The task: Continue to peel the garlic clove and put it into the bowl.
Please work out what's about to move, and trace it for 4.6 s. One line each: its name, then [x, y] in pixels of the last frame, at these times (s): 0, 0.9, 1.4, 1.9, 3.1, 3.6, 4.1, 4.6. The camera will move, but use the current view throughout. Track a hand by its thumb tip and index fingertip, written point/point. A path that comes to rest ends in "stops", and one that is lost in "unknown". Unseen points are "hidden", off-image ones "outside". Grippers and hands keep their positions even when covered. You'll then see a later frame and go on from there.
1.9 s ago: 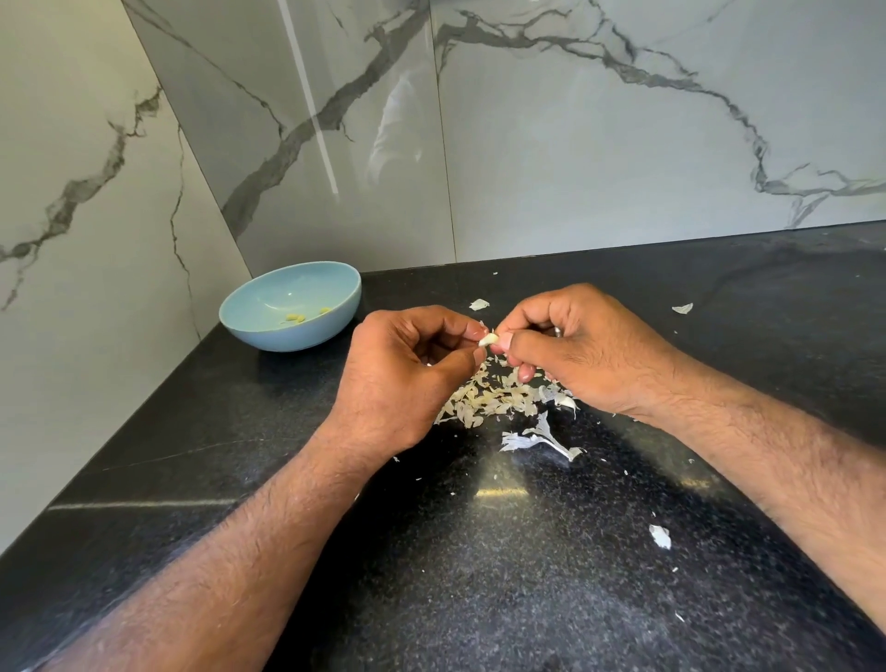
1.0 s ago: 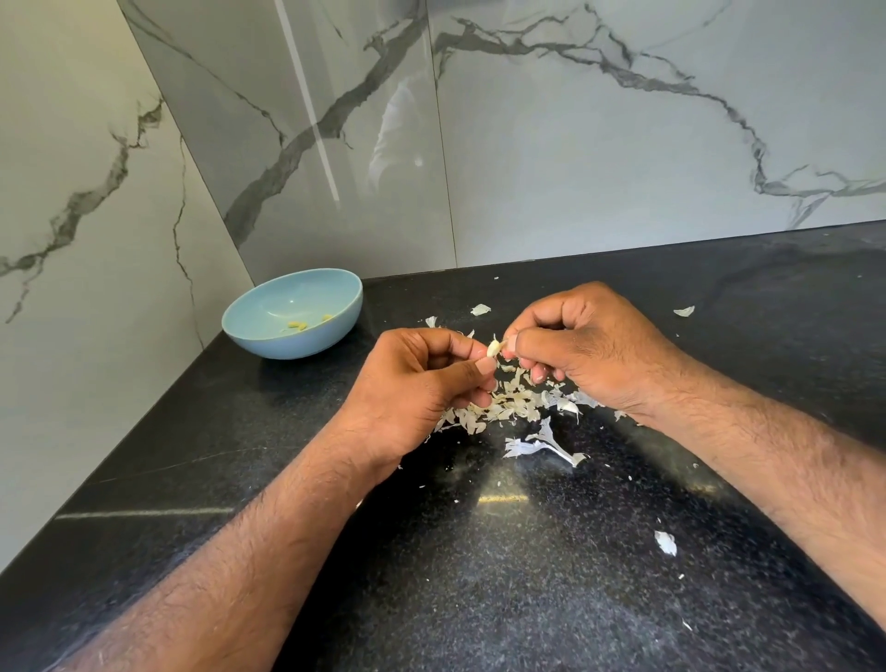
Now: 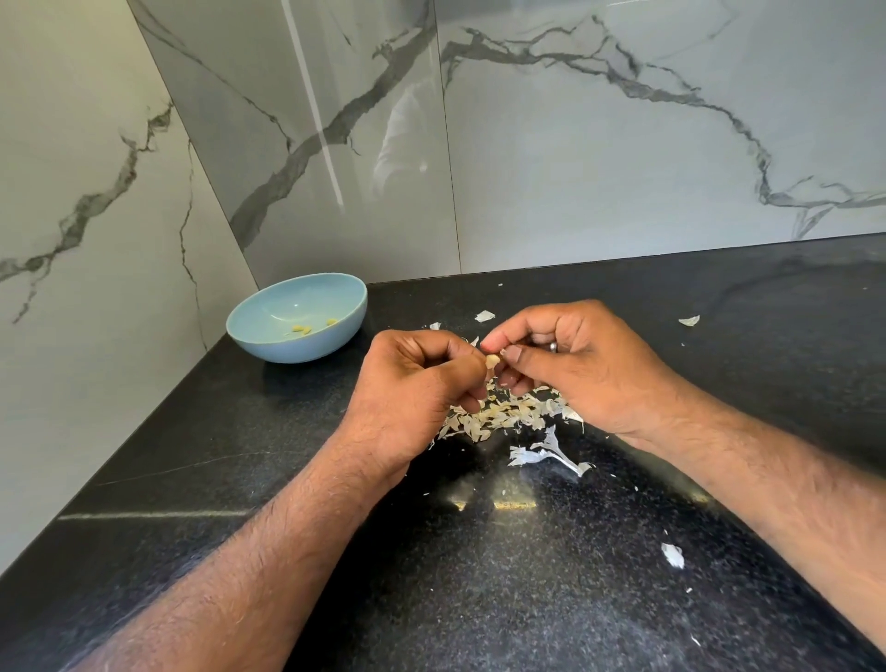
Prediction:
small pale garlic clove: [491, 362] [502, 348] [490, 349] [468, 338] [449, 523] [430, 524] hidden hidden
left hand: [472, 375]/[480, 384] [462, 365]/[436, 396] [489, 367]/[484, 342] [461, 343]/[463, 330] [418, 328]/[412, 345] [421, 332]/[417, 349] stops
right hand: [508, 357]/[487, 350] [513, 354]/[500, 343] [507, 362]/[500, 342] [512, 322]/[501, 370] [449, 446]/[431, 443] [440, 520]/[437, 520] [412, 543]/[418, 527] [473, 403]/[471, 406]

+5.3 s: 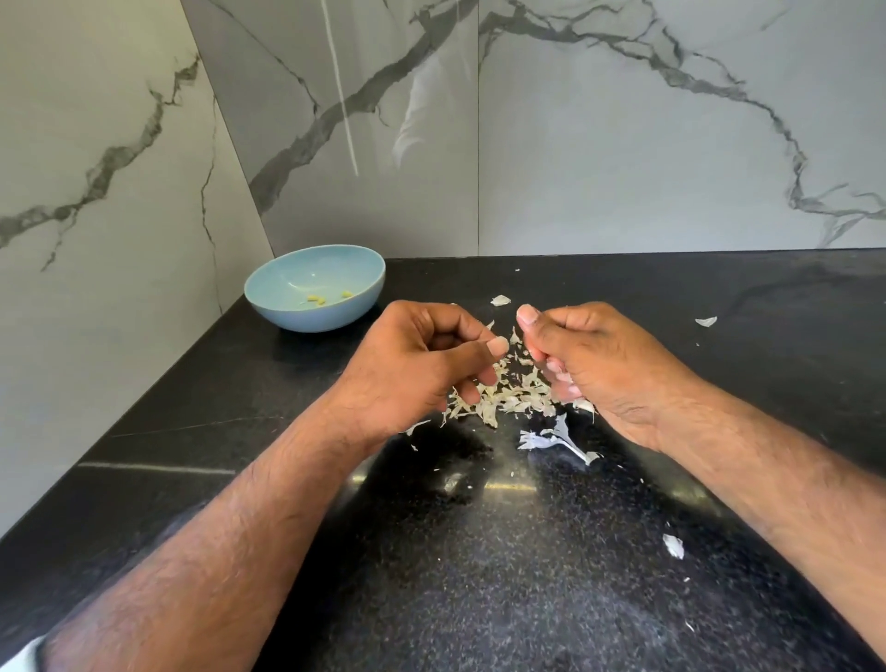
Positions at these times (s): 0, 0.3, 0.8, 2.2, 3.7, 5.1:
small pale garlic clove: hidden [560, 360] [536, 354] [514, 350] [349, 252] hidden
left hand: [497, 344]/[488, 360] [484, 338]/[473, 356] [475, 325]/[466, 342] [454, 320]/[450, 338] [277, 270]/[273, 272] [504, 302]/[492, 307]
right hand: [515, 307]/[533, 364] [545, 290]/[522, 373] [542, 351]/[514, 338] [524, 375]/[509, 329] [364, 261]/[356, 255] [637, 374]/[626, 365]

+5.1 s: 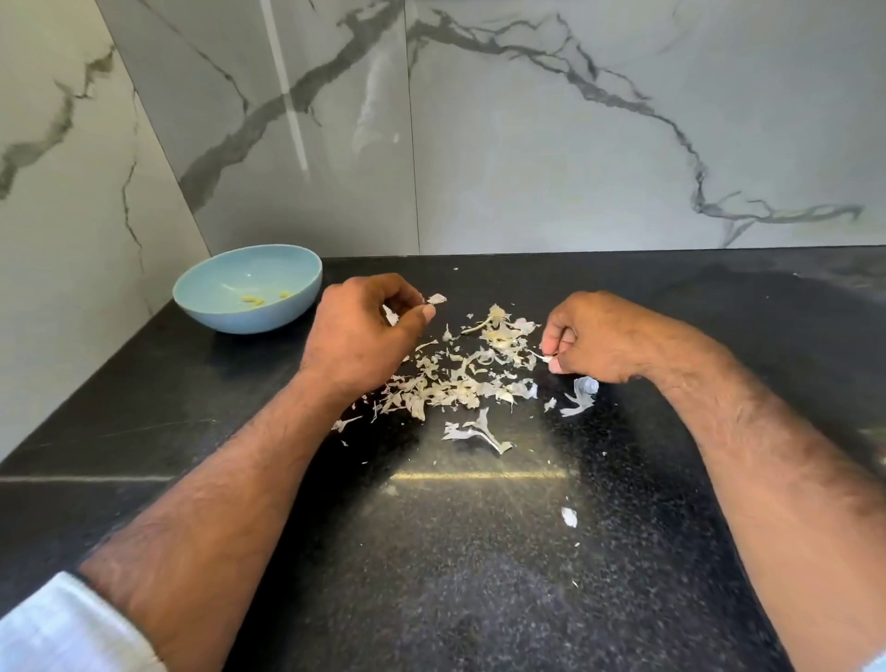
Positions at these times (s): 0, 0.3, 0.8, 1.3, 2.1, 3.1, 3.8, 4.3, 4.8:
plump white garlic clove: [504, 334] [504, 334] [503, 327] [503, 320] [503, 312] [468, 318] [389, 440] [386, 405] [382, 368]
slender unpeeled garlic clove: [548, 360] [542, 333] [501, 347] [515, 349] [538, 352] [538, 352] [538, 352] [538, 352] hidden
left hand: [431, 302]/[421, 307] [433, 304]/[425, 309] [433, 305]/[425, 309] [435, 305]/[426, 310] [443, 314]/[432, 319] [459, 322]/[454, 312] [330, 308]/[320, 324] [348, 306]/[336, 324] [344, 300]/[334, 317]
right hand: [556, 366]/[545, 358] [545, 340]/[536, 334] [505, 346]/[496, 344] [508, 308]/[500, 314] [500, 322]/[494, 307] [481, 314]/[476, 299] [392, 437]/[385, 437] [391, 449]/[387, 464] [393, 370]/[388, 359]

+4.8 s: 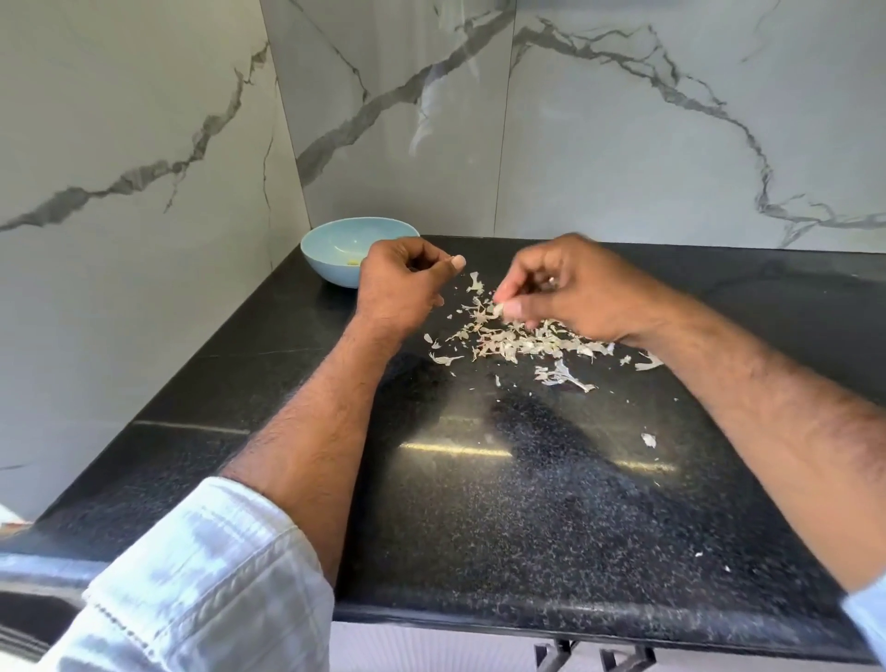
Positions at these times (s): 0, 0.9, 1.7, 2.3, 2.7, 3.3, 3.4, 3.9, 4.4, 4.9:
plump white garlic clove: [498, 309] [513, 291] [506, 289] [519, 282] [546, 252] [533, 270] [532, 271] [524, 276] [526, 266] [531, 267]
left hand: [460, 258]/[449, 271] [502, 291]/[502, 295] [497, 291]/[498, 300] [510, 286]/[512, 294] [481, 297]/[483, 296] [495, 286]/[497, 247] [516, 293]/[512, 256] [515, 280]/[517, 272] [511, 274]/[516, 283] [519, 280]/[533, 287]
right hand: [507, 312]/[503, 303] [520, 293]/[519, 288] [516, 290]/[517, 300] [526, 280]/[518, 283] [559, 254]/[544, 256] [549, 273]/[537, 272] [547, 274]/[536, 274] [533, 289]/[522, 291] [534, 274]/[526, 282] [536, 271]/[537, 280]

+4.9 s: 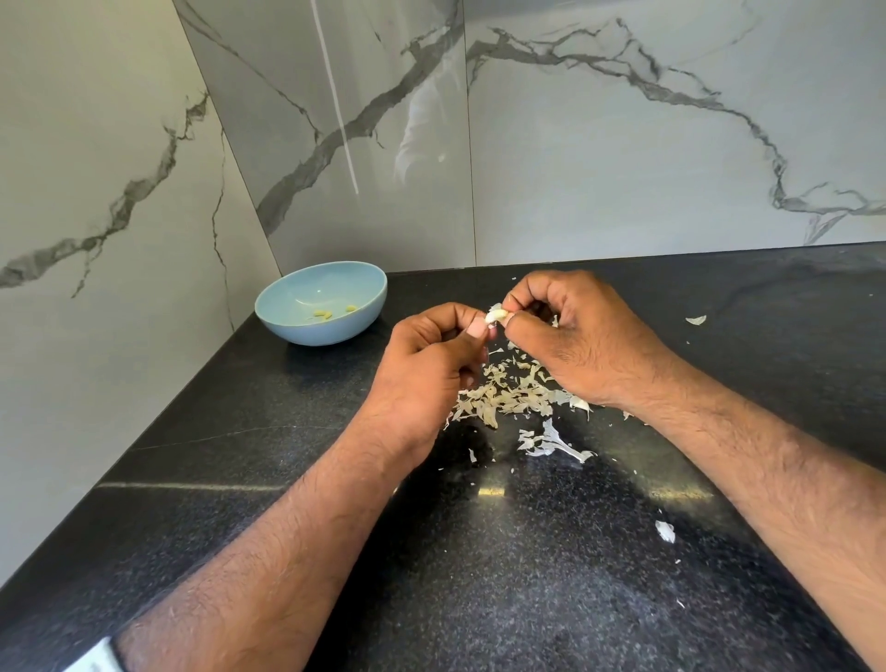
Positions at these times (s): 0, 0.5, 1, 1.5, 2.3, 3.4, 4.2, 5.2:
plump white garlic clove: [497, 316] [503, 314] [492, 324] [494, 316] [501, 315] [493, 316] [494, 312] [505, 335]
left hand: [487, 331]/[501, 341] [492, 321]/[503, 336] [478, 333]/[488, 346] [481, 320]/[484, 342] [494, 329]/[489, 325] [480, 324]/[484, 333] [484, 323]/[495, 339] [494, 345]/[504, 358]
right hand: [503, 321]/[505, 331] [508, 319]/[501, 328] [507, 320]/[498, 298] [504, 307]/[499, 330] [512, 322]/[507, 323] [506, 331]/[503, 320] [512, 343]/[519, 336] [507, 325]/[490, 331]

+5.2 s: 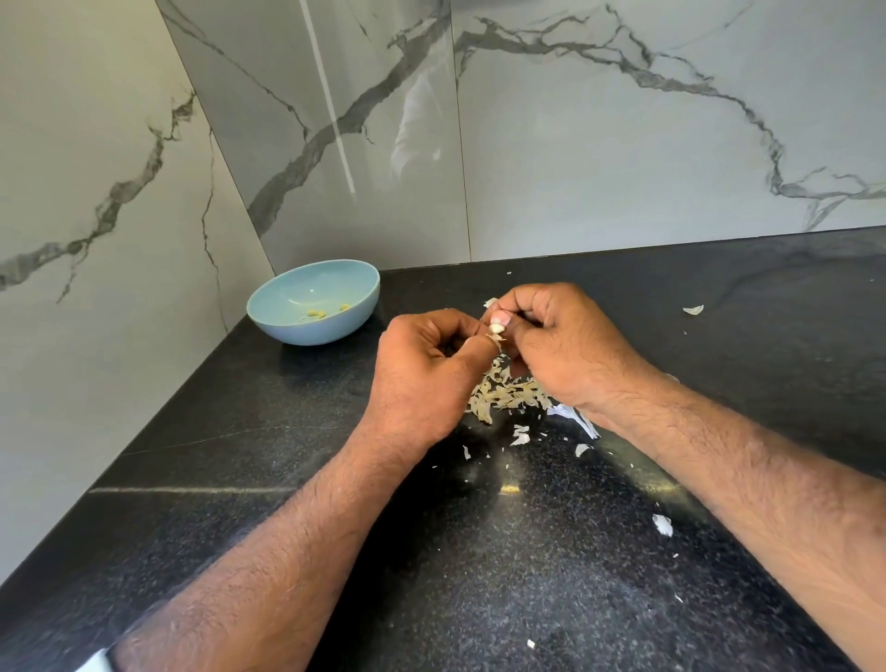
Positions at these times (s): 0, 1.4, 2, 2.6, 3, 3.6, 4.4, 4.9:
plump white garlic clove: [497, 328] [489, 306] [486, 309] [480, 319] [478, 325] [485, 322] [458, 298] [477, 315]
left hand: [485, 339]/[496, 352] [483, 324]/[481, 316] [483, 326]/[479, 319] [480, 331]/[475, 318] [484, 328]/[476, 330] [477, 331]/[486, 329] [462, 317]/[469, 311] [476, 326]/[485, 342]
right hand: [499, 319]/[482, 326] [506, 324]/[494, 312] [497, 317]/[491, 314] [490, 322]/[483, 324] [491, 327]/[482, 334] [494, 328]/[493, 339] [526, 346]/[526, 342] [492, 324]/[483, 310]

